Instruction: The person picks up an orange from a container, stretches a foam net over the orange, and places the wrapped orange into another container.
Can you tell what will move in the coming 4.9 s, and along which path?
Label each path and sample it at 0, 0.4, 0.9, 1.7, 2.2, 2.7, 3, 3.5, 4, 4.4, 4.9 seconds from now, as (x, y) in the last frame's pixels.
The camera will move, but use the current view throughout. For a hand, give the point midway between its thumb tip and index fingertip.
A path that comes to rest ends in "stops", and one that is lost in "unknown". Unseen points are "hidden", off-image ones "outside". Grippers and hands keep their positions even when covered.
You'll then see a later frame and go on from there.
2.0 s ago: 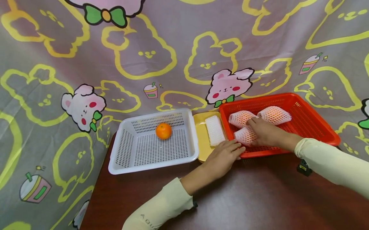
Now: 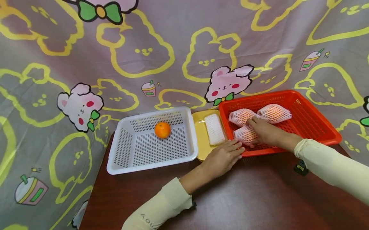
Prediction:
orange: (163, 130) (163, 130) (163, 130) (156, 135) (153, 138) (150, 136) (157, 135) (193, 148) (217, 164) (219, 175) (217, 180)
left hand: (243, 154) (214, 145) (154, 159) (144, 164) (145, 163) (144, 158) (151, 145) (192, 149) (216, 166) (219, 175) (218, 180)
right hand: (249, 136) (240, 130) (186, 120) (154, 134) (151, 140) (148, 138) (156, 138) (193, 148) (218, 164) (220, 176) (218, 179)

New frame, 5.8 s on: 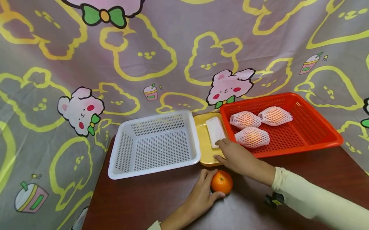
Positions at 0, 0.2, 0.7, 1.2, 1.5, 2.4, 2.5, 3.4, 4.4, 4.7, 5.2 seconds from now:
white foam net sleeve: (216, 132) (216, 132) (214, 135) (213, 134) (213, 130) (218, 155) (220, 160) (218, 173) (222, 168) (222, 167) (222, 181)
left hand: (221, 182) (222, 182) (222, 183) (223, 185) (223, 183) (212, 156) (215, 159) (218, 161) (216, 167) (207, 163) (209, 175)
right hand: (217, 152) (213, 140) (212, 125) (212, 130) (214, 127) (218, 155) (219, 159) (219, 170) (225, 159) (229, 160) (229, 171)

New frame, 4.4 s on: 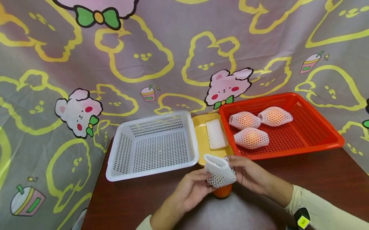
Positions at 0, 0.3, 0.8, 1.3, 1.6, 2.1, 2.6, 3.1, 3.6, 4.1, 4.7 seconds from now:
orange: (221, 187) (221, 187) (221, 187) (220, 183) (221, 180) (218, 180) (218, 179) (219, 182) (217, 184) (212, 171) (210, 166)
white foam net sleeve: (220, 171) (220, 171) (220, 184) (219, 182) (221, 179) (219, 179) (219, 178) (219, 181) (217, 181) (213, 173) (211, 169)
left hand: (214, 170) (205, 166) (207, 177) (208, 177) (209, 175) (207, 172) (207, 171) (205, 172) (212, 184) (209, 170) (205, 164)
right hand: (223, 162) (227, 163) (227, 174) (229, 172) (230, 166) (228, 164) (223, 164) (225, 161) (223, 160) (222, 162) (217, 160)

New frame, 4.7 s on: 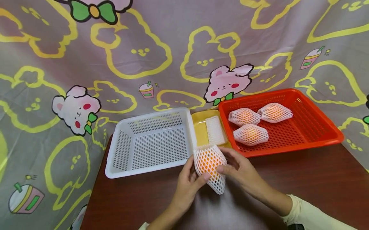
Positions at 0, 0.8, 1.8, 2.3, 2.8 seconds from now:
orange: (210, 164) (211, 167) (285, 123) (289, 128) hidden
white foam net sleeve: (210, 167) (211, 170) (284, 122) (288, 128) hidden
left hand: (205, 161) (207, 166) (244, 153) (249, 154) unknown
right hand: (216, 158) (213, 166) (286, 125) (289, 131) unknown

